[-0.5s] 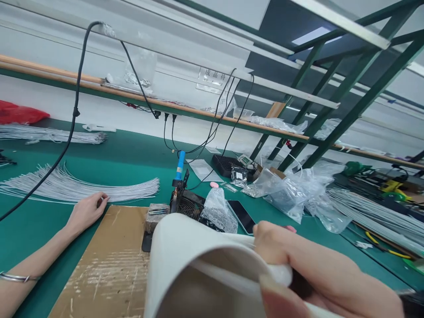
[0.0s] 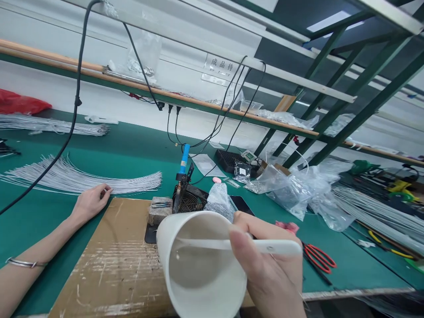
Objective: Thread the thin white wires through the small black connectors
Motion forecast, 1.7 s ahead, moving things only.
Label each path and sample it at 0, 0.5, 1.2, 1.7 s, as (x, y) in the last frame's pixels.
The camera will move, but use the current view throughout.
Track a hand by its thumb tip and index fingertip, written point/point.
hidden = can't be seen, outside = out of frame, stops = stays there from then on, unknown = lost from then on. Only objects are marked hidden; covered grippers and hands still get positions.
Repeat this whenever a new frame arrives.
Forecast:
white mug with spoon: (201, 263) (201, 265) (206, 273) (212, 276)
right hand: (224, 223)/(247, 265) (220, 221)/(243, 262) (228, 235)/(250, 276) (230, 235)/(252, 275)

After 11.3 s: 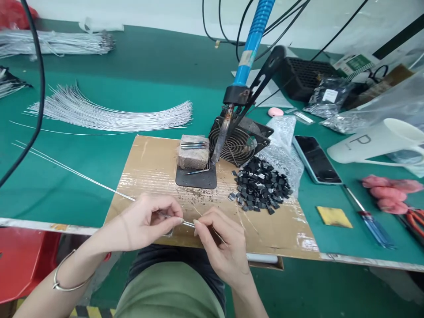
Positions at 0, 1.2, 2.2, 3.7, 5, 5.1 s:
pair of thin white wires: (99, 184) (125, 185) (124, 184) (120, 184) stops
small black connector: (193, 225) (201, 211) (199, 206) stops
left hand: (183, 218)/(179, 226) (195, 209)/(193, 217) (194, 206)/(192, 214) (193, 206)/(190, 216) stops
right hand: (197, 224)/(199, 240) (216, 209)/(204, 209) (203, 210)/(199, 207) (202, 209)/(197, 210) (209, 207)/(199, 201) (209, 207)/(198, 201)

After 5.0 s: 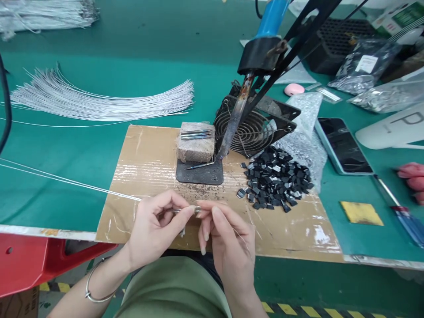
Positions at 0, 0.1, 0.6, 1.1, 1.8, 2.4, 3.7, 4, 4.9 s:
pair of thin white wires: (99, 189) (101, 189) (101, 189) (101, 191) (100, 191) (98, 191) (95, 191) (96, 191) (85, 190)
left hand: (192, 208)/(188, 219) (193, 207)/(188, 218) (192, 207)/(188, 217) (190, 206)/(187, 216) (190, 209)/(187, 219) (190, 209)/(188, 218) (186, 207)/(186, 216) (187, 208)/(187, 216) (180, 200)/(179, 207)
right hand: (215, 211)/(202, 205) (214, 211)/(201, 204) (212, 211)/(202, 203) (201, 213)/(197, 211) (201, 215)/(199, 220) (202, 213)/(197, 217) (201, 212)/(195, 216) (202, 212)/(196, 218) (302, 212)/(253, 198)

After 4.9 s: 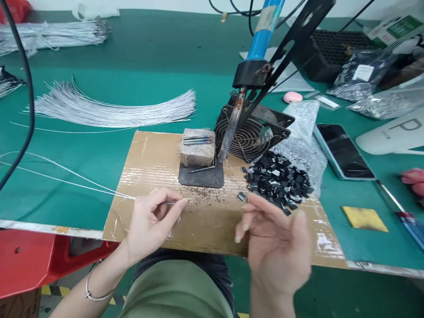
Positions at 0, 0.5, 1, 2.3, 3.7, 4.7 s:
pair of thin white wires: (99, 188) (88, 183) (77, 168) stops
pair of thin white wires: hidden hidden hidden (120, 145) (95, 199) (112, 177)
left hand: (183, 201)/(182, 208) (178, 188)/(179, 196) (168, 168)/(168, 168) (119, 149)/(114, 155) (170, 227)/(184, 213) (190, 207)/(182, 217)
right hand: (298, 212)/(252, 199) (323, 218)/(273, 209) (315, 216)/(268, 211) (267, 215)/(255, 213) (206, 217)/(203, 223) (300, 222)/(254, 238)

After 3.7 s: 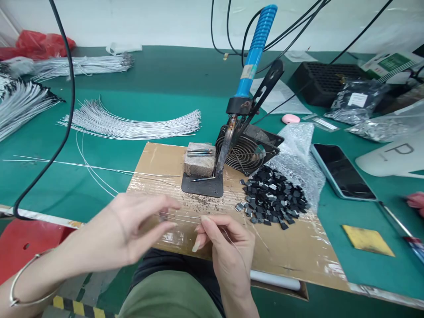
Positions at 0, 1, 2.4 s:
pair of thin white wires: (114, 193) (128, 178) (127, 177)
left hand: (171, 224)/(185, 213) (190, 209)/(183, 218) (191, 204)/(184, 215)
right hand: (203, 219)/(200, 224) (287, 230)/(246, 242) (201, 210)/(196, 209)

